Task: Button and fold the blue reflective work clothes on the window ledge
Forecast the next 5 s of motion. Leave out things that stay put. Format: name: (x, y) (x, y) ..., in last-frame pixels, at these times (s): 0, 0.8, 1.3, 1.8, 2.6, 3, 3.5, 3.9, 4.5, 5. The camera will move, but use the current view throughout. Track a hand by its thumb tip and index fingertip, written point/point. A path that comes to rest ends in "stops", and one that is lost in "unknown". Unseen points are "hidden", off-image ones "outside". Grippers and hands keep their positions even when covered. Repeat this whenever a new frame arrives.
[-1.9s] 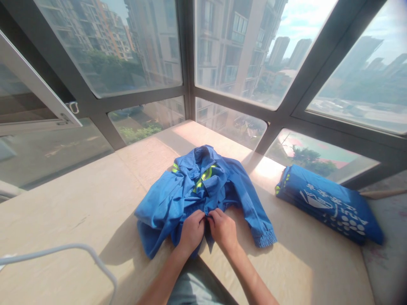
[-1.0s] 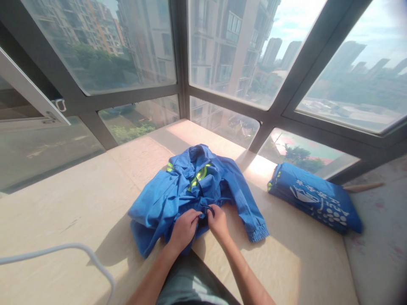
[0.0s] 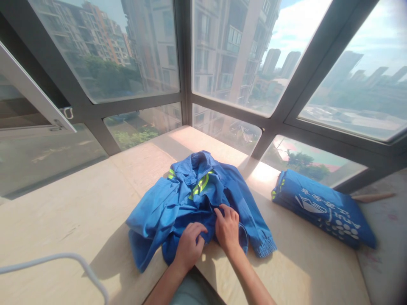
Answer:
left hand: (200, 236)/(208, 234) (206, 217)/(209, 219) (206, 219)/(207, 223) (207, 222)/(206, 227) (206, 223)/(205, 230) (205, 222)/(206, 229) (205, 221)/(207, 228) (206, 221)/(208, 229) (207, 224)/(210, 230) (193, 233)/(205, 229)
right hand: (220, 217)/(213, 210) (213, 216)/(210, 214) (213, 215)/(209, 217) (212, 218)/(209, 219) (212, 219)/(210, 220) (213, 222)/(210, 226) (213, 221)/(206, 220) (214, 220)/(210, 222) (214, 221)/(210, 221) (241, 208)/(238, 206)

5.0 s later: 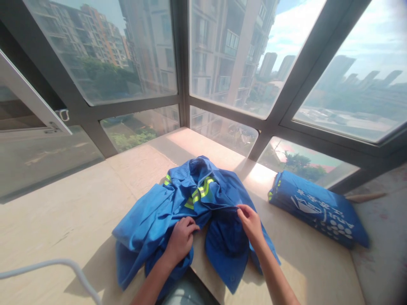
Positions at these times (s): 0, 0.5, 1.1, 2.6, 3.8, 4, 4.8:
blue reflective work jacket: (193, 208) (191, 208) (193, 213) (192, 216) (193, 219) stops
left hand: (190, 235)/(201, 232) (202, 218)/(205, 213) (202, 214)/(207, 209) (203, 218)/(206, 214) (197, 212)/(198, 208) (196, 216)/(199, 210) (200, 210)/(202, 206)
right hand: (238, 210)/(235, 208) (210, 210)/(205, 208) (212, 210)/(210, 206) (211, 216)/(209, 220) (206, 208)/(202, 207) (205, 206)/(203, 206) (207, 205)/(206, 209)

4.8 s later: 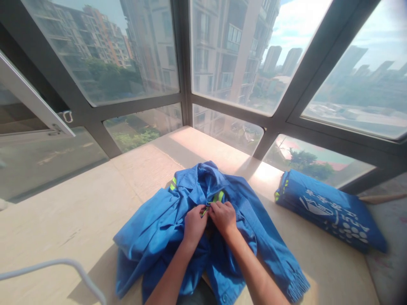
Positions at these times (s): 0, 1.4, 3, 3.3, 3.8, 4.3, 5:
blue reflective work jacket: (200, 222) (194, 181) (178, 172) stops
blue reflective work jacket with white logo: (328, 208) (328, 208) hidden (336, 200) (349, 192) (244, 235) (242, 218)
left hand: (205, 212)/(207, 207) (147, 102)/(145, 101) (223, 222)/(227, 211) (223, 222)/(228, 210) (224, 213)/(228, 209) (227, 206)/(225, 198) (197, 181)/(186, 161)
right hand: (212, 206)/(211, 211) (216, 118)/(215, 120) unknown

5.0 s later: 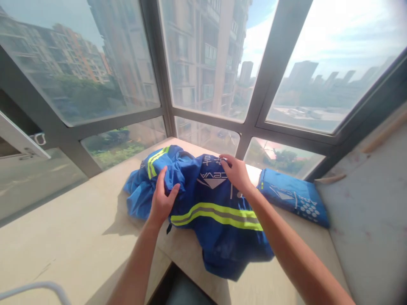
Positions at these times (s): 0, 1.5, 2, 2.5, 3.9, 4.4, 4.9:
blue reflective work jacket with white logo: (216, 210) hidden (211, 209) (212, 206) (174, 182) (176, 191) (179, 194)

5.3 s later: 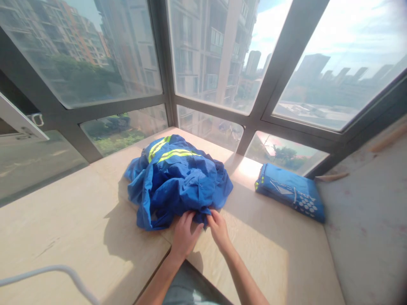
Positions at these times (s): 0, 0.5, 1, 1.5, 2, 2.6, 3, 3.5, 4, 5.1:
left hand: (200, 222)/(197, 213) (198, 214)/(200, 217) (203, 216)/(202, 217) (204, 214)/(203, 223) (204, 217)/(201, 226) (202, 217)/(203, 223) (202, 219)/(203, 225) (202, 214)/(202, 221) (204, 212)/(201, 221) (202, 211)/(199, 221)
right hand: (208, 213)/(203, 215) (202, 219)/(206, 209) (207, 214)/(205, 216) (208, 210)/(207, 215) (209, 214)/(206, 215) (209, 217)/(205, 218) (211, 217)/(206, 217) (204, 219)/(205, 217) (208, 212)/(205, 212) (206, 209)/(203, 209)

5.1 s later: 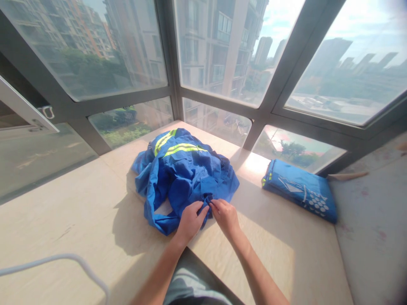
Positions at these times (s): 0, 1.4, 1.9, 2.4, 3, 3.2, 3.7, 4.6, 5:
left hand: (208, 206)/(204, 216) (205, 209)/(208, 213) (190, 217)/(199, 214) (204, 219)/(202, 212) (202, 213)/(205, 215) stops
right hand: (212, 204)/(208, 204) (211, 207)/(208, 206) (228, 210)/(223, 204) (211, 212)/(204, 209) (209, 211)/(207, 212) (208, 210)/(205, 210) (210, 212)/(206, 211) (211, 212)/(208, 215) (211, 214)/(207, 217)

